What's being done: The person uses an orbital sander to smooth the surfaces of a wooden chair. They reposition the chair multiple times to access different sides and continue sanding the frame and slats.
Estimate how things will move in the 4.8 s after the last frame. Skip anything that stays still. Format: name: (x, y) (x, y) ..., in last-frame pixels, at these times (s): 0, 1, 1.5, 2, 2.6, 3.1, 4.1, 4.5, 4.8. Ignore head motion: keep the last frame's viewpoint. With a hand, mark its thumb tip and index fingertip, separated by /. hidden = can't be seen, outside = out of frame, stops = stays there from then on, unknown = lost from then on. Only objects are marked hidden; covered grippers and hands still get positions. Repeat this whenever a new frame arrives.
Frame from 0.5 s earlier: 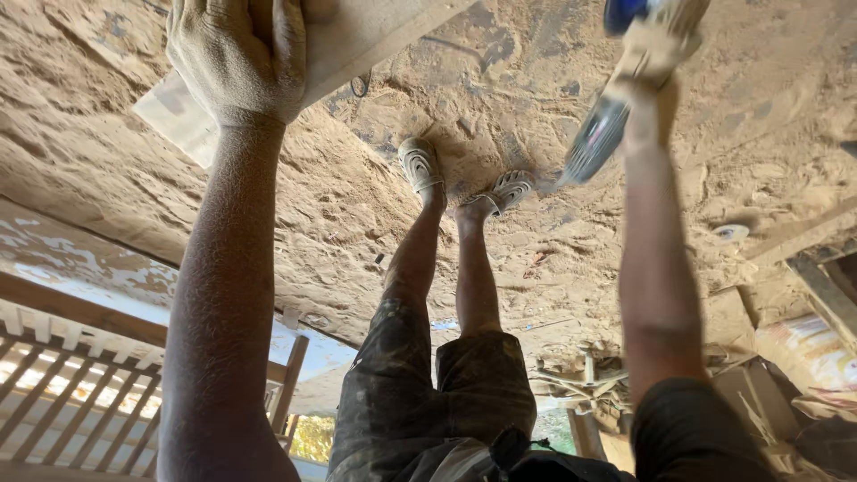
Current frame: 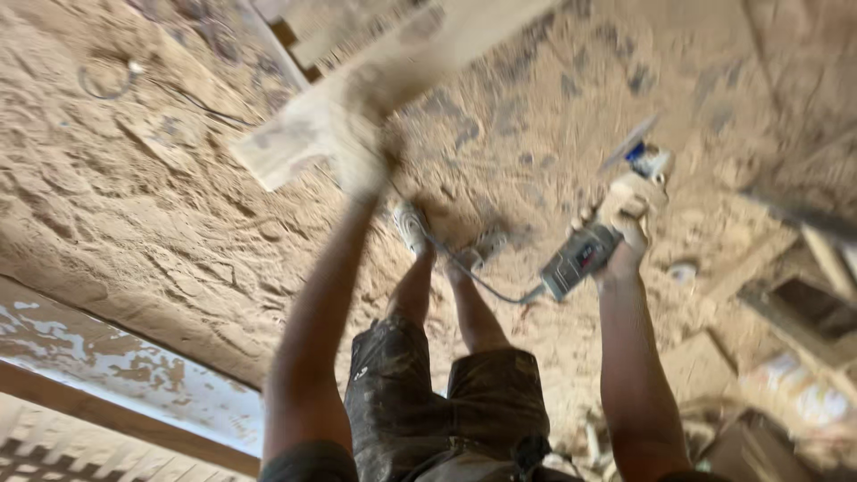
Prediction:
electric sander with blue disc: (613, 221) (567, 112) (577, 53) (580, 92) (583, 151) (463, 107) (371, 115) (364, 110) (324, 146)
black power cord: (479, 283) (479, 287) (510, 312) (485, 331) (383, 224) (413, 229) stops
left hand: (409, 134)/(396, 124) (445, 336)/(445, 344) (543, 289)/(532, 289) (513, 300)/(505, 301) (617, 250)/(581, 234) (552, 167)/(507, 174) (438, 186)/(404, 184) (438, 177)/(405, 178) (411, 184)/(386, 192)
right hand: (614, 216)/(599, 204) (556, 132)/(568, 107) (554, 53)/(563, 37) unknown

